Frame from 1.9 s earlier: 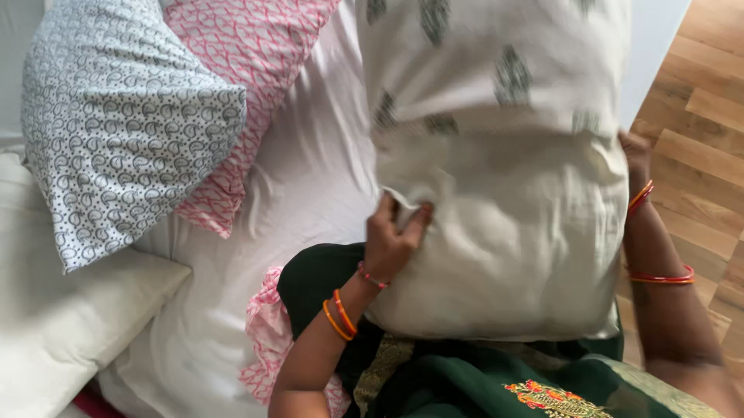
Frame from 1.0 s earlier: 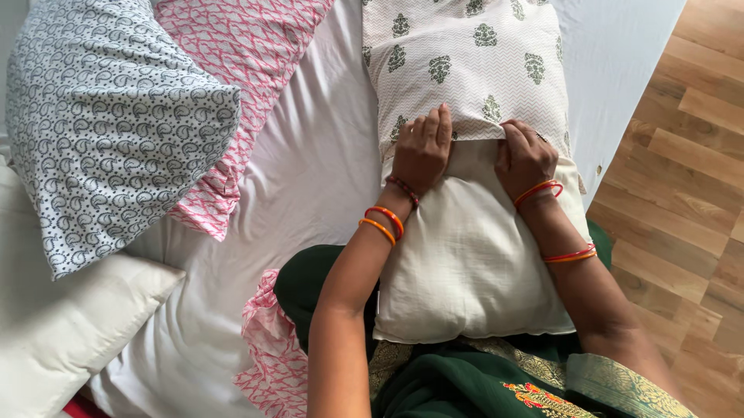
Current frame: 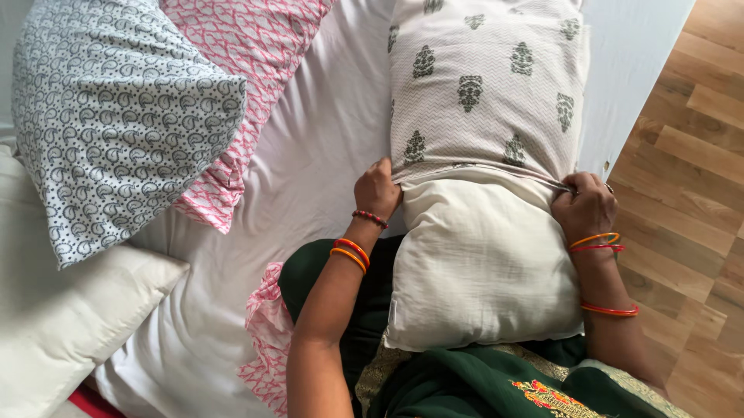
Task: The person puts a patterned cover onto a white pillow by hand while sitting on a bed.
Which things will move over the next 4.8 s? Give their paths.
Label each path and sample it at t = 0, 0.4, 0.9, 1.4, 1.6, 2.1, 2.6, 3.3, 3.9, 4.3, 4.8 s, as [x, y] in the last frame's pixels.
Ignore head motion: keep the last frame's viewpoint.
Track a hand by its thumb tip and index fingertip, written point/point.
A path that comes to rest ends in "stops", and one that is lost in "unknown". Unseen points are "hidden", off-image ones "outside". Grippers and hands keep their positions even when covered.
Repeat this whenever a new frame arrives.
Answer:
white pillow: [484, 258] [479, 260] [492, 269] [506, 273] [481, 270] [453, 270] [458, 279] [446, 286] [438, 282] [436, 286] [458, 295]
white pillowcase with green motifs: [486, 93] [481, 90] [488, 104] [476, 106] [470, 102] [459, 98] [475, 115] [474, 110] [478, 118] [487, 109] [487, 118]
left hand: [393, 173]/[390, 169] [407, 194]/[412, 188] [401, 190]/[400, 174] [414, 207]/[412, 204] [390, 175]/[388, 176] [366, 158]/[356, 126] [380, 180]/[388, 180] [400, 193]/[406, 184] [374, 171]/[378, 166] [411, 180]/[423, 168] [416, 214]/[414, 220]
right hand: [571, 187]/[567, 184] [508, 162]/[504, 139] [567, 203]/[564, 197] [587, 184]/[582, 184] [592, 191]/[583, 192] [559, 183]/[567, 169] [544, 225]/[546, 238] [486, 210]/[493, 216] [470, 215]/[485, 193] [434, 193]/[448, 166] [481, 205]/[489, 196]

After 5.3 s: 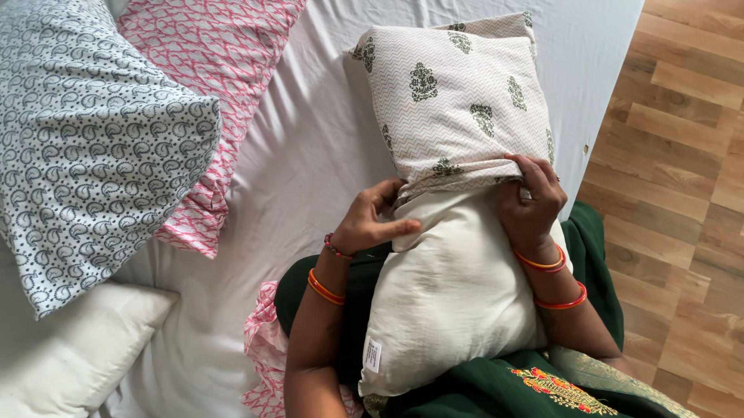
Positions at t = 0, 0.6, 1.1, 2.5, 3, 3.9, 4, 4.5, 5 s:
white pillow: [456, 288] [435, 286] [459, 277] [451, 293] [449, 273] [438, 234] [440, 234] [443, 230] [456, 231]
white pillowcase with green motifs: [456, 104] [453, 118] [453, 111] [467, 132] [473, 108] [447, 85] [447, 82] [451, 78] [454, 81]
left hand: [414, 225]/[415, 193] [402, 180]/[383, 186] [378, 187]/[384, 149] [370, 205]/[372, 186] [363, 169]/[351, 135] [359, 169]/[346, 149] [361, 160]/[355, 152] [356, 151]/[343, 131] [358, 147]/[357, 168]
right hand: [521, 177]/[513, 155] [450, 222]/[457, 223] [497, 209]/[523, 158] [534, 241]/[538, 243] [551, 181]/[554, 190] [527, 175]/[527, 179] [524, 179]/[528, 182] [397, 227]/[413, 172] [383, 213]/[386, 165]

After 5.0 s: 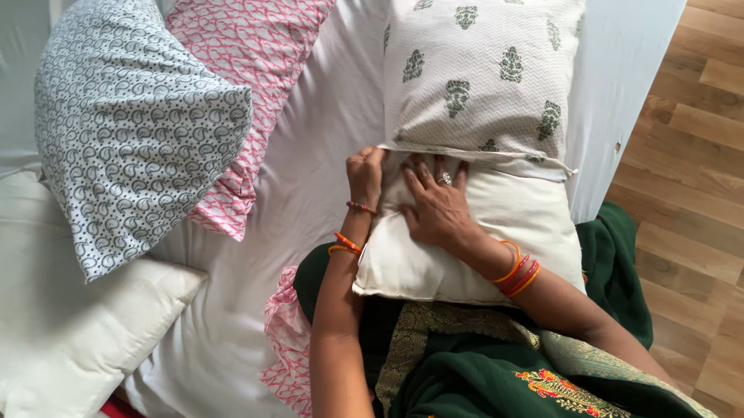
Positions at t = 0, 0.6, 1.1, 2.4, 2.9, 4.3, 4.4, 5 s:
white pillow: [477, 232] [482, 233] [475, 233] [461, 242] [468, 262] [475, 301] [476, 291] [473, 278]
white pillowcase with green motifs: [479, 81] [478, 85] [475, 79] [505, 88] [486, 96] [479, 151] [474, 135] [469, 123]
left hand: [381, 146]/[379, 167] [392, 175]/[386, 177] [428, 177]/[415, 168] [398, 161]/[406, 164] [395, 139]/[391, 119] [384, 247]/[381, 239] [385, 225]/[382, 209] [397, 194]/[408, 187]
right hand: [403, 211]/[408, 164] [423, 185]/[427, 165] [527, 157]/[531, 132] [475, 165]/[479, 138] [464, 210]/[461, 200] [588, 271]/[597, 239] [576, 224]/[592, 192] [549, 183]/[554, 181]

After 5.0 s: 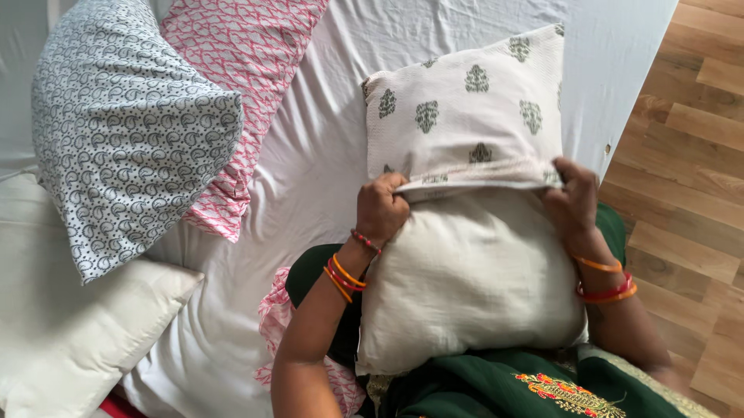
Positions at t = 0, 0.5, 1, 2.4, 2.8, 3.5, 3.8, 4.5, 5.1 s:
white pillow: [471, 276] [469, 308] [459, 319] [419, 136] [413, 132] [401, 128] [376, 108] [400, 123] [394, 120]
white pillowcase with green motifs: [465, 122] [476, 144] [481, 162] [462, 42] [452, 36] [453, 35] [447, 36] [469, 29] [479, 38]
left hand: [394, 194]/[405, 186] [400, 247]/[400, 244] [377, 243]/[377, 239] [467, 183]/[485, 159] [419, 185]/[425, 152] [471, 184]/[476, 154] [404, 142]/[393, 114] [447, 179]/[442, 144] [434, 176]/[415, 133]
right hand: [547, 181]/[552, 179] [538, 256]/[555, 243] [519, 282]/[535, 273] [526, 126]/[543, 97] [511, 116]/[522, 95] [486, 132]/[491, 137] [478, 144]/[477, 152] [516, 73]/[508, 76] [486, 145]/[492, 147]

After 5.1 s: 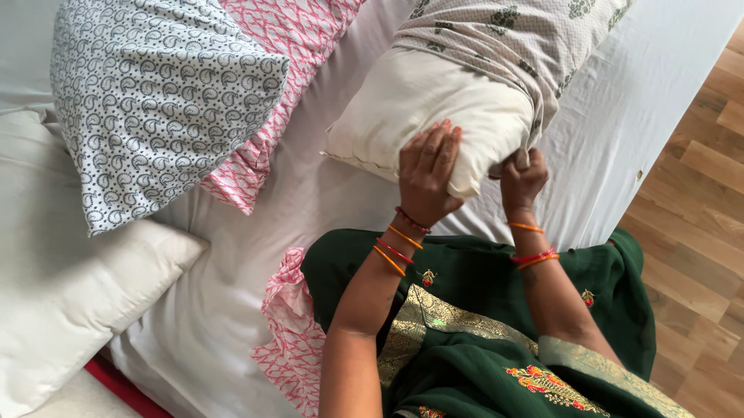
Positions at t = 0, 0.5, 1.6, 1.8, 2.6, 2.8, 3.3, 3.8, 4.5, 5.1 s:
white pillow: [428, 114] [410, 126] [421, 148] [457, 150] [534, 190] [540, 210] [496, 231] [505, 206] [470, 184] [517, 172]
white pillowcase with green motifs: [523, 44] [529, 61] [528, 72] [553, 67] [560, 45] [568, 55] [530, 96] [528, 89] [525, 92] [529, 81]
left hand: [467, 176]/[456, 129] [502, 177]/[509, 154] [375, 122]/[361, 141] [412, 131]/[410, 140] [532, 221]/[512, 192] [531, 211]/[517, 190] [497, 182]/[498, 172] [469, 159]/[456, 168] [449, 122]/[434, 141] [457, 159]/[451, 146]
right hand: [511, 153]/[517, 156] [516, 191]/[515, 184] [470, 193]/[487, 165] [527, 184]/[526, 180] [574, 76]/[579, 60] [550, 99]/[540, 98] [499, 186]/[500, 175] [484, 240]/[539, 163] [488, 204]/[519, 190] [537, 192]/[567, 155]

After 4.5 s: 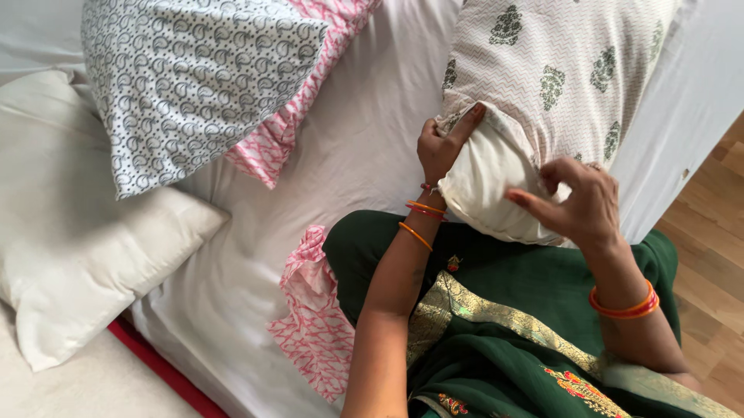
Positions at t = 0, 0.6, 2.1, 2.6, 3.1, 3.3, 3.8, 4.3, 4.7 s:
white pillow: [494, 174] [545, 164] [477, 114] [435, 133] [455, 187] [453, 187] [446, 184] [414, 180] [443, 172]
white pillowcase with green motifs: [560, 81] [568, 69] [546, 73] [532, 84] [514, 89] [520, 89] [527, 90] [512, 94] [538, 92]
left hand: [477, 109]/[460, 129] [484, 146]/[479, 133] [485, 232]/[467, 220] [468, 155]/[446, 180] [399, 168]/[393, 145] [382, 152]/[366, 139] [377, 132]/[371, 121] [368, 148]/[362, 146] [421, 138]/[430, 136]
right hand: [511, 196]/[545, 184] [564, 186]/[600, 148] [484, 136]/[519, 89] [460, 185]/[459, 150] [494, 226]/[513, 196] [504, 223]/[533, 199] [458, 224]/[502, 169] [441, 214]/[441, 179] [443, 198]/[485, 146]

